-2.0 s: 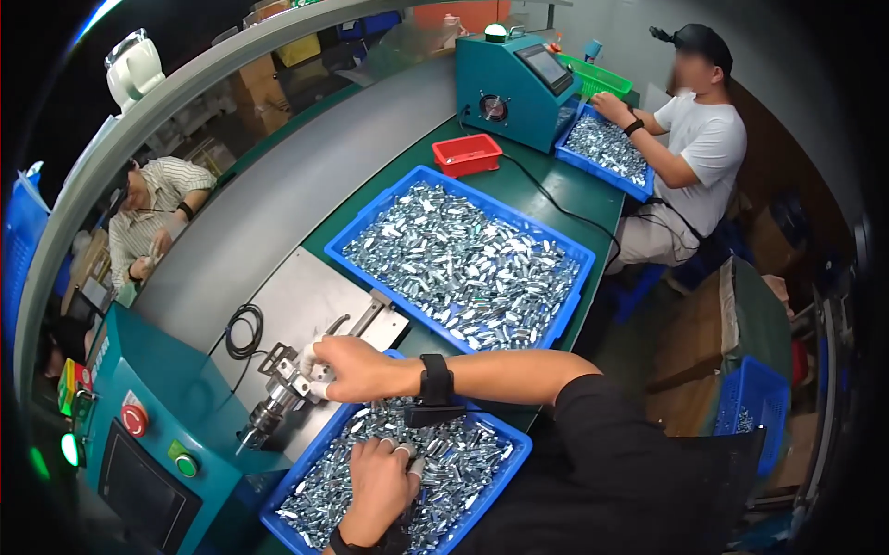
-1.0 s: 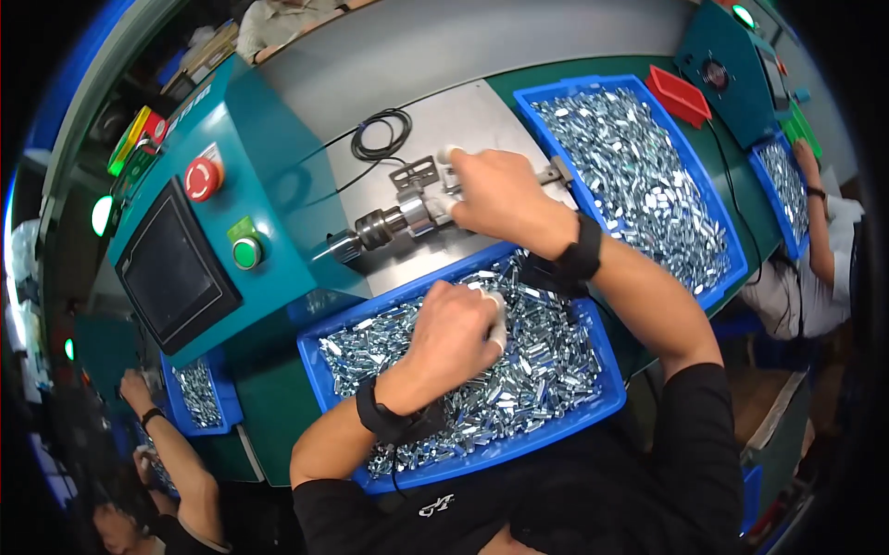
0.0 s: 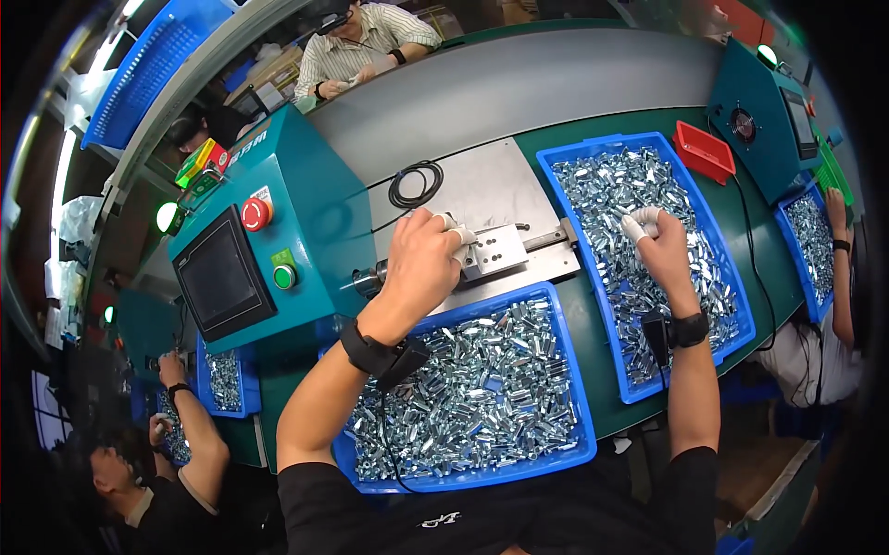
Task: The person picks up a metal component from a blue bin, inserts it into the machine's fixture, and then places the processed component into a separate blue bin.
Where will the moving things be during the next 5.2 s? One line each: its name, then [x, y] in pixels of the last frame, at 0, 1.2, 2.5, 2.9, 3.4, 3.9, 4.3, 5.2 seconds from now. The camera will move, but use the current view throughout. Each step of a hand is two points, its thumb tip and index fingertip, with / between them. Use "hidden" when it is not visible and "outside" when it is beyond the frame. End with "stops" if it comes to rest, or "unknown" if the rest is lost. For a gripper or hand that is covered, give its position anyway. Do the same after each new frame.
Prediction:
sliding metal fixture block: [495, 251] [479, 251] [464, 250] [495, 250] [495, 250] [493, 251] [494, 248] [480, 254]
small silver metal component: hidden hidden hidden [473, 312] [466, 242] hidden hidden hidden
left hand: [451, 253]/[466, 237] [545, 373]/[540, 369] [498, 368]/[498, 358] [470, 321]/[461, 308] [456, 255]/[454, 238] [441, 255]/[463, 236] [440, 261]/[461, 237] [516, 397]/[513, 385]
right hand: [625, 220]/[629, 225] [514, 286]/[496, 250] [470, 249]/[473, 223] [595, 214]/[617, 207] [625, 206]/[632, 208] [621, 216]/[627, 213] [617, 219]/[624, 216] [498, 323]/[470, 311]

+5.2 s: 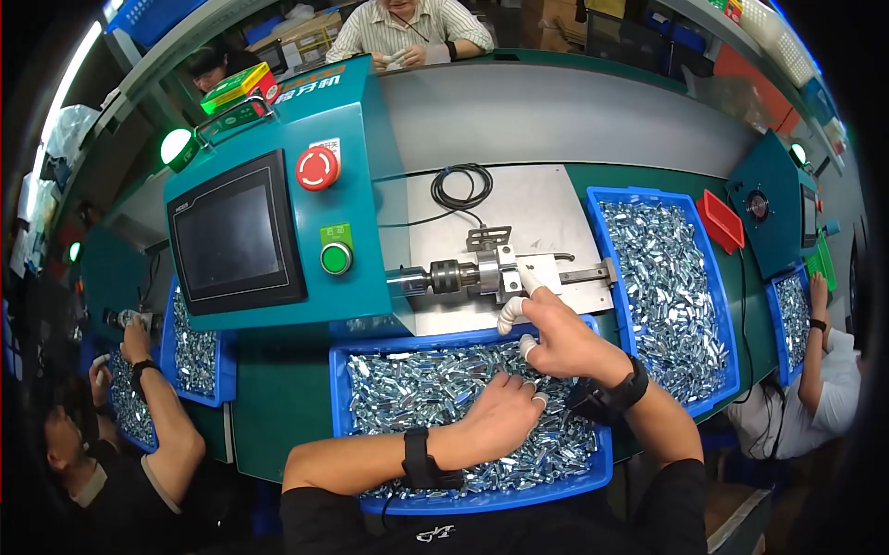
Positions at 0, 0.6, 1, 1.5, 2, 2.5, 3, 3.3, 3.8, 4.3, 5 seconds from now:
sliding metal fixture block: [528, 275] [522, 277] [516, 270] [530, 276] [550, 271] [542, 276] [539, 274] [547, 274] [534, 271] [522, 278] [530, 272]
left hand: [530, 419]/[527, 407] [521, 410]/[526, 399] [525, 387]/[526, 376] [521, 374]/[523, 363] [503, 310]/[509, 297] [498, 270]/[511, 260] [495, 269]/[513, 258] [530, 368]/[525, 354] [523, 387]/[528, 379] [529, 391]/[532, 379] [527, 370]/[541, 349]
right hand: [532, 346]/[506, 329] [544, 282]/[542, 266] [519, 269]/[515, 248] [539, 261]/[548, 242] [655, 266]/[664, 276] [656, 276]/[657, 287] [654, 274]/[654, 281] [640, 282]/[639, 282] [517, 350]/[516, 322] [536, 302]/[542, 287] [547, 258]/[552, 211]

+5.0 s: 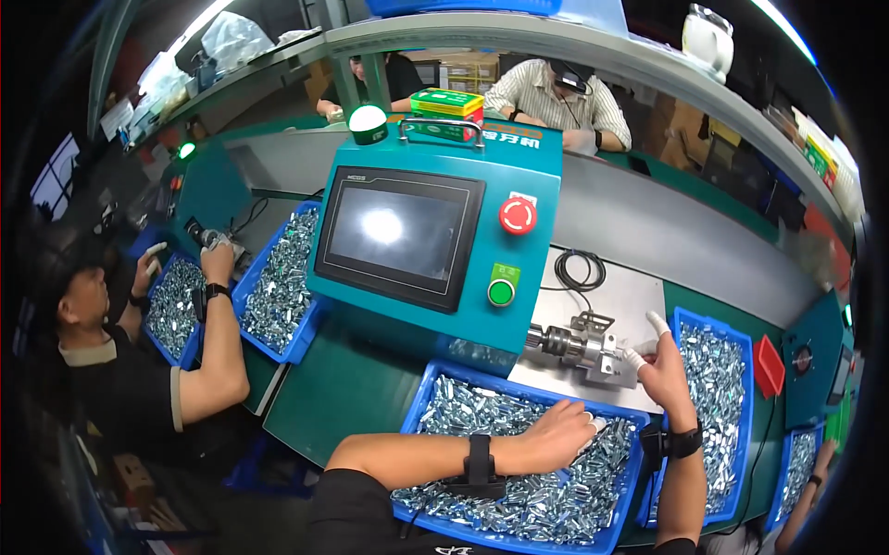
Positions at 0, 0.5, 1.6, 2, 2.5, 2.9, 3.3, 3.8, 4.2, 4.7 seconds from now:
left hand: [576, 442]/[594, 428] [581, 439]/[595, 424] [564, 446]/[581, 437] [595, 362]/[615, 339] [606, 353]/[628, 345] [590, 351]/[612, 348] [585, 352]/[604, 348] [585, 440]/[602, 424] [571, 459]/[584, 445] [579, 460]/[596, 442]
right hand: [630, 353]/[647, 316] [633, 348]/[645, 330] [654, 370]/[650, 371] [654, 369]/[656, 362] [647, 374]/[649, 368] [641, 378]/[644, 372] [640, 381]/[643, 374] [633, 389]/[637, 377] [587, 412]/[586, 389] [628, 378]/[621, 376]

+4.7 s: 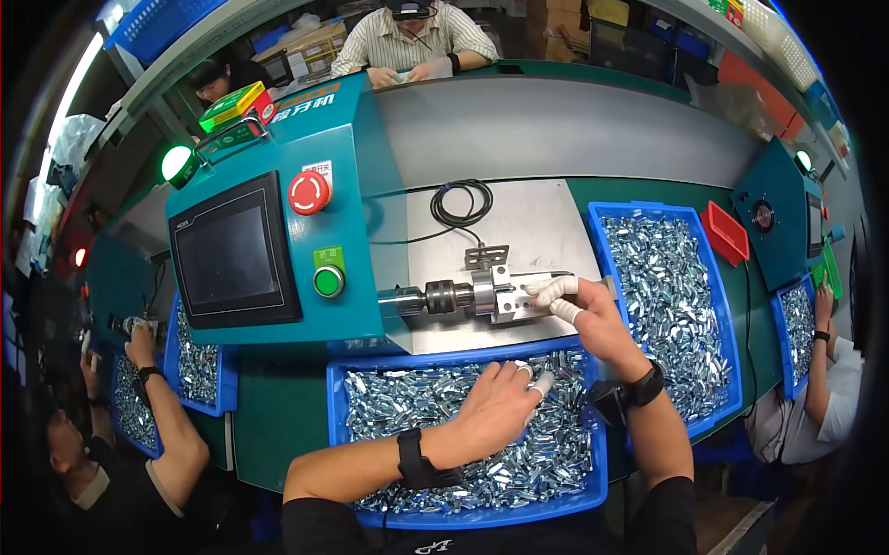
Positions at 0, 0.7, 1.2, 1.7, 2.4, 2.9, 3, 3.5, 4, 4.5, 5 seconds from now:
sliding metal fixture block: [520, 296] [535, 296] [527, 286] [534, 287] [534, 287] [534, 295] [528, 294] [541, 295] [557, 274] [556, 279] [526, 283]
small silver metal component: hidden hidden [526, 269] [560, 266] hidden hidden hidden hidden hidden hidden hidden
small silver metal component: hidden hidden hidden hidden [529, 351] [527, 283] hidden hidden hidden hidden hidden
left hand: [530, 409]/[541, 385] [531, 397]/[546, 381] [533, 403]/[539, 397] [522, 410]/[533, 402] [517, 362]/[522, 344] [512, 292]/[522, 278] [501, 286]/[511, 275] [499, 298]/[514, 288] [535, 386]/[531, 376] [571, 381]/[560, 373] [517, 396]/[523, 385]
right hand: [547, 306]/[538, 307] [568, 287]/[558, 277] [525, 279]/[529, 254] [554, 274]/[565, 254] [591, 279]/[594, 265] [596, 289]/[600, 271] [594, 291]/[600, 271] [598, 301]/[602, 283] [591, 280]/[590, 246] [553, 318]/[546, 287] [547, 304]/[543, 282]

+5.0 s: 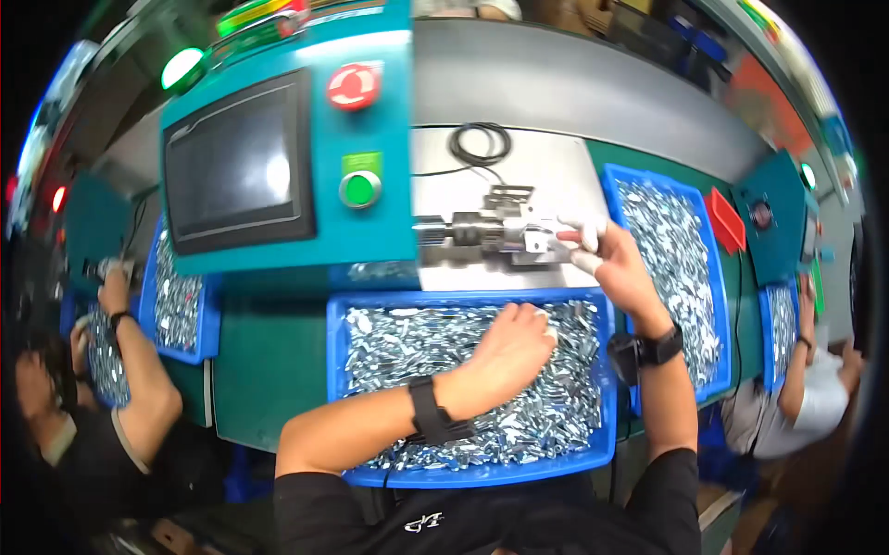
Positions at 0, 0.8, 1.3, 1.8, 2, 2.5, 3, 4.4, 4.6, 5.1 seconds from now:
sliding metal fixture block: [547, 239] [534, 245] [519, 231] [568, 248] [568, 248] [568, 248] [568, 253] [565, 245] [571, 252] [560, 252]
small silver metal component: hidden hidden [516, 211] [604, 217] hidden hidden hidden hidden hidden hidden
small silver metal component: hidden hidden hidden hidden hidden [536, 297] [544, 237] hidden hidden hidden
left hand: [529, 353]/[536, 342] [516, 368]/[522, 353] [502, 366]/[510, 348] [506, 366]/[516, 352] [514, 364]/[521, 352] [527, 320]/[528, 304] [531, 246]/[542, 230] [521, 247]/[537, 232] [530, 258]/[540, 245] [524, 374]/[523, 363]
right hand: [568, 262]/[566, 240] [542, 243]/[540, 222] [520, 232]/[526, 214] [598, 224]/[612, 214] [659, 254]/[671, 259] [602, 251]/[605, 259] [609, 264]/[609, 267] [605, 267]/[606, 271] [605, 279]/[606, 282] [601, 307]/[597, 281]

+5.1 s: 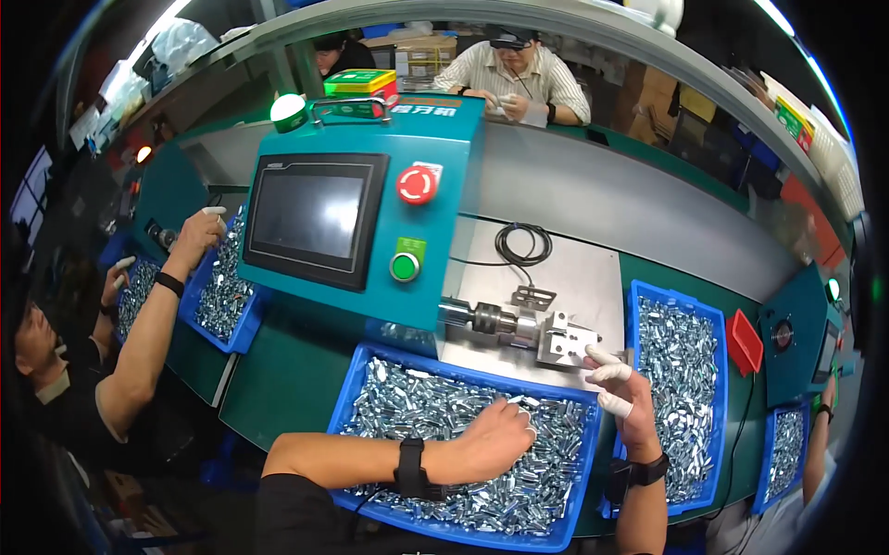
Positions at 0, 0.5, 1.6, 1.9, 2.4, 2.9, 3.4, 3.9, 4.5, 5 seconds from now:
sliding metal fixture block: [568, 343] [571, 337] [563, 333] [557, 338] [548, 325] [570, 340] stops
small silver metal component: hidden hidden hidden hidden hidden hidden [520, 397] [558, 366] hidden hidden
left hand: [513, 447]/[515, 437] [512, 449]/[522, 440] [503, 435]/[518, 429] [496, 438]/[508, 431] [491, 434]/[498, 432] [490, 431]/[499, 426] [517, 406]/[516, 389] [544, 376]/[563, 355] [551, 318]/[561, 309] [539, 325]/[550, 319]
right hand: [593, 397]/[596, 374] [543, 404]/[549, 365] [589, 365]/[591, 350] [581, 356]/[584, 338] [548, 328]/[560, 306] [652, 348]/[663, 347] [619, 347]/[626, 350] [622, 356]/[625, 354] [621, 360]/[623, 360] [621, 360]/[622, 363]

